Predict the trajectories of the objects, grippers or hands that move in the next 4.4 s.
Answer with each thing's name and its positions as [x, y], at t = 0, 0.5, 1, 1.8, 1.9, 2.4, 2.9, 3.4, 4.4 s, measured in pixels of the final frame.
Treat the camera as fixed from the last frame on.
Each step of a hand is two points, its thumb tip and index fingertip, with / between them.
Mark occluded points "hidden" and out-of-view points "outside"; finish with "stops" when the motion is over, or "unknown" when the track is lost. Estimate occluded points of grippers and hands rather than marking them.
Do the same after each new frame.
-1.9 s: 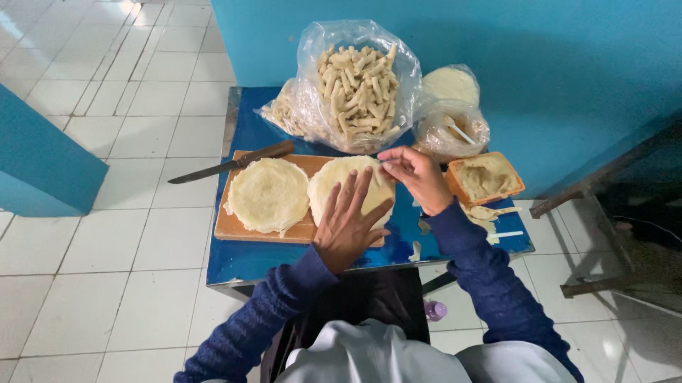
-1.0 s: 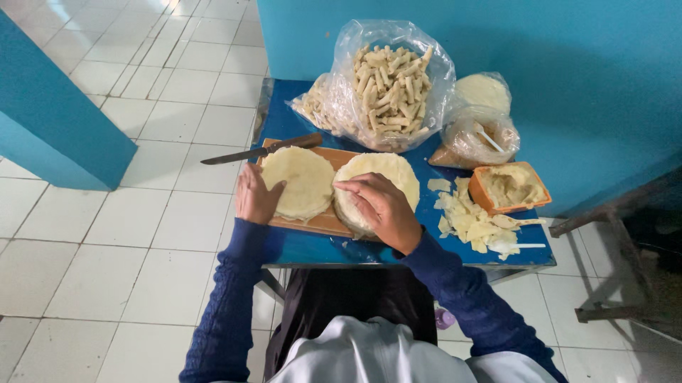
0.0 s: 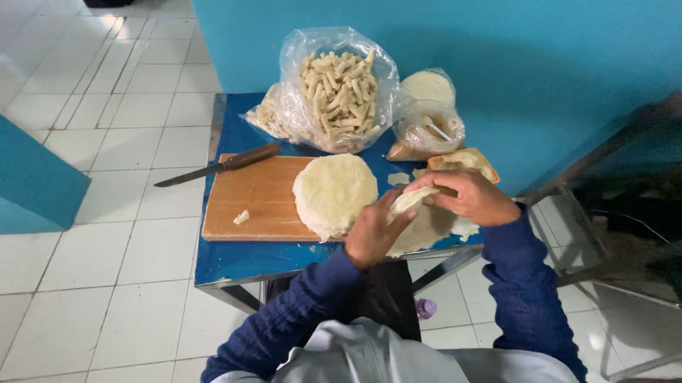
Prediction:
stack of round pastry wrappers: [413, 211] [412, 198] [411, 202] [405, 194] [402, 196] [301, 183] [249, 195] stops
thin round pastry wrapper: hidden hidden hidden hidden hidden [383, 168] [398, 190] [394, 189] [390, 224]
left hand: [410, 213]/[403, 195] [410, 218]/[403, 196] [399, 212]/[395, 206] [391, 203]/[389, 193] [386, 201]/[384, 194] [260, 189]/[269, 169] [240, 198]/[209, 186] [397, 227]/[380, 206] [389, 222]/[385, 221]
right hand: [427, 198]/[414, 184] [409, 210]/[414, 208] [416, 218]/[413, 220] [400, 203]/[418, 190] [413, 198]/[420, 192] [417, 147]/[398, 136] [424, 152]/[412, 146] [404, 172]/[397, 154] [393, 219]/[389, 222]

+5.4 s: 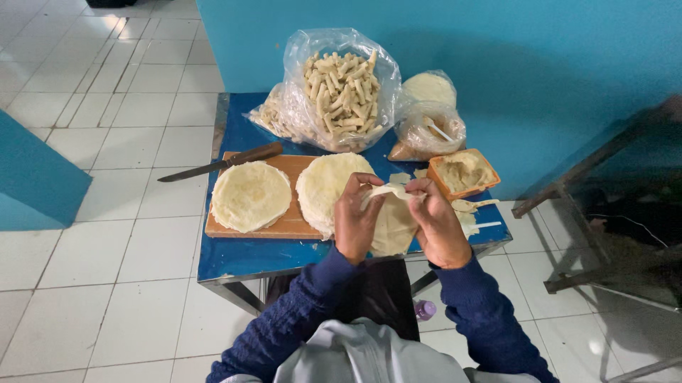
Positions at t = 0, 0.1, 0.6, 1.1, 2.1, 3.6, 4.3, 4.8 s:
thin round pastry wrapper: [391, 218] [390, 216] [409, 179] [336, 193] [337, 189] hidden hidden hidden
thin round pastry wrapper: hidden hidden [301, 201] [228, 237] [233, 235] [337, 184] [331, 190] [335, 189]
left hand: [383, 195]/[378, 184] [375, 193]/[375, 184] [275, 180]/[284, 177] [210, 219]/[219, 208] [219, 216]/[230, 202] [323, 222]/[336, 202] [296, 209]/[294, 188] [249, 185]/[219, 173]
right hand: [414, 198]/[409, 191] [397, 205]/[403, 190] [417, 162]/[415, 162] [331, 161]/[337, 156] [359, 186]/[344, 148] [381, 196]/[363, 190] [349, 196]/[337, 168] [323, 209]/[311, 174]

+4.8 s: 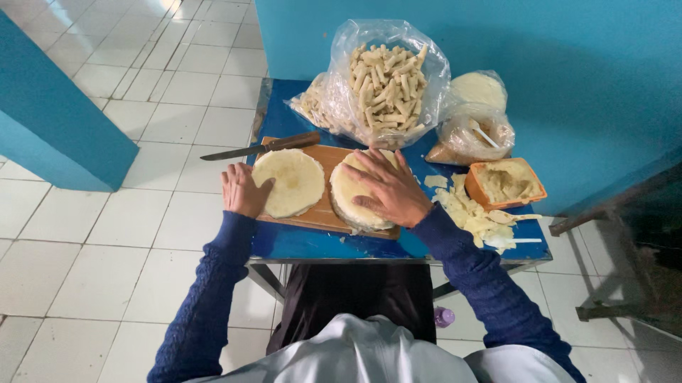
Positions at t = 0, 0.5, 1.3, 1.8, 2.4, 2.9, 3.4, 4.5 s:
stack of round pastry wrappers: [288, 182] [283, 168] [359, 148] [362, 150] [373, 144] [383, 150] [378, 158] [365, 163]
left hand: [282, 171]/[256, 156] [282, 177]/[259, 157] [355, 172]/[345, 162] [358, 172]/[352, 158] [369, 172]/[362, 162] [371, 173]/[363, 159] [361, 168]/[360, 154] [333, 179]/[330, 163]
right hand: [352, 202]/[344, 166] [305, 192]/[304, 168] [373, 171]/[377, 162] [386, 164]/[387, 159] [380, 169]/[385, 164] [382, 172]/[383, 169] [415, 145]/[413, 147] [416, 121]/[422, 121]

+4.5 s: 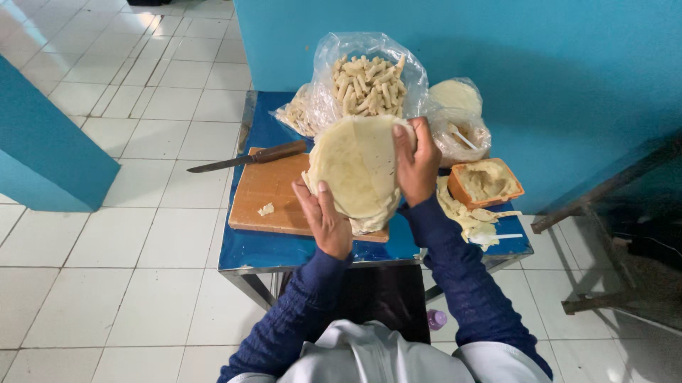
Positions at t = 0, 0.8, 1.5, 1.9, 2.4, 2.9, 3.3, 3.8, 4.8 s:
stack of round pastry wrappers: [352, 168] [237, 201] [236, 206] [241, 207] [245, 203] [247, 198] [294, 166] [347, 159] [343, 183]
thin round pastry wrapper: [386, 151] [379, 167] [363, 190] [358, 196] [357, 194] [356, 196] [360, 201] hidden hidden
left hand: [322, 185]/[318, 170] [196, 223]/[203, 195] [196, 228]/[203, 199] [200, 227]/[205, 199] [204, 225]/[211, 197] [205, 220]/[217, 192] [252, 189]/[268, 159] [315, 181]/[335, 155] [308, 193]/[320, 169]
right hand: [399, 127]/[404, 127] [368, 138]/[373, 132] [370, 169]/[363, 146] [336, 184]/[335, 177] [332, 184]/[333, 180] [324, 183]/[323, 180] [343, 180]/[338, 150] [351, 177]/[358, 174] [394, 130]/[396, 136]

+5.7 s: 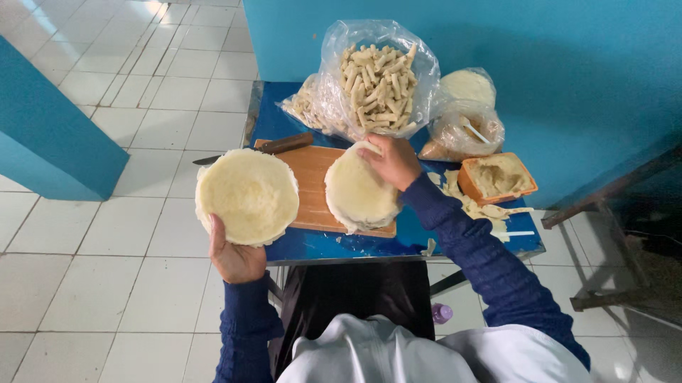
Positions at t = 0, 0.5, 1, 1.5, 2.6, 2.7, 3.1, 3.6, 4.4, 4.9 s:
stack of round pastry wrappers: [247, 197] [257, 195] [316, 170] [356, 159] [393, 187] [396, 190] [396, 210] [302, 218] [246, 221] [252, 220]
thin round pastry wrapper: hidden hidden hidden hidden hidden hidden [442, 199] [463, 164] [366, 183] [362, 185]
left hand: [210, 218]/[220, 191] [220, 213]/[229, 187] [271, 190]/[290, 161] [328, 181]/[350, 155] [386, 209]/[395, 186] [382, 211]/[395, 190] [356, 214]/[372, 193] [257, 231]/[277, 203] [203, 244]/[216, 210] [209, 240]/[225, 208]
right hand: [352, 150]/[361, 143] [379, 172]/[365, 142] [384, 162]/[373, 142] [362, 190]/[365, 181] [395, 193]/[412, 181] [411, 187]/[420, 178] [451, 170]/[445, 166] [463, 146]/[454, 140] [376, 167]/[375, 138] [385, 209]/[380, 196]

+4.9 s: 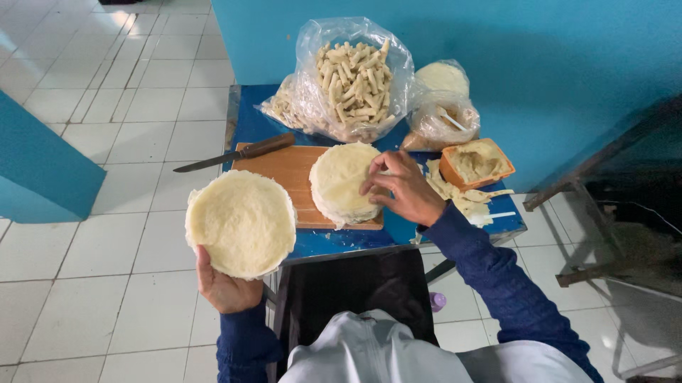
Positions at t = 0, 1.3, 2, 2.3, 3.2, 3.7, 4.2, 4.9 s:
stack of round pastry wrappers: [241, 224] [338, 154] [345, 158] [351, 156] [360, 158] [362, 161] [357, 152] [348, 171]
thin round pastry wrapper: [348, 181] hidden [321, 186] [321, 186] [321, 186] [321, 186] [321, 186] hidden
left hand: [198, 247]/[211, 214] [301, 180]/[328, 153] [325, 177]/[316, 145] [334, 183]/[327, 150] [352, 189]/[341, 159] [345, 186]/[342, 163] [356, 185]/[344, 153] [325, 190]/[324, 164]
right hand: [372, 203]/[367, 189] [338, 192]/[339, 179] [351, 188]/[356, 180] [361, 176]/[361, 176] [362, 180]/[362, 179] [376, 178]/[374, 179] [355, 169]/[369, 162] [385, 131]/[380, 133]

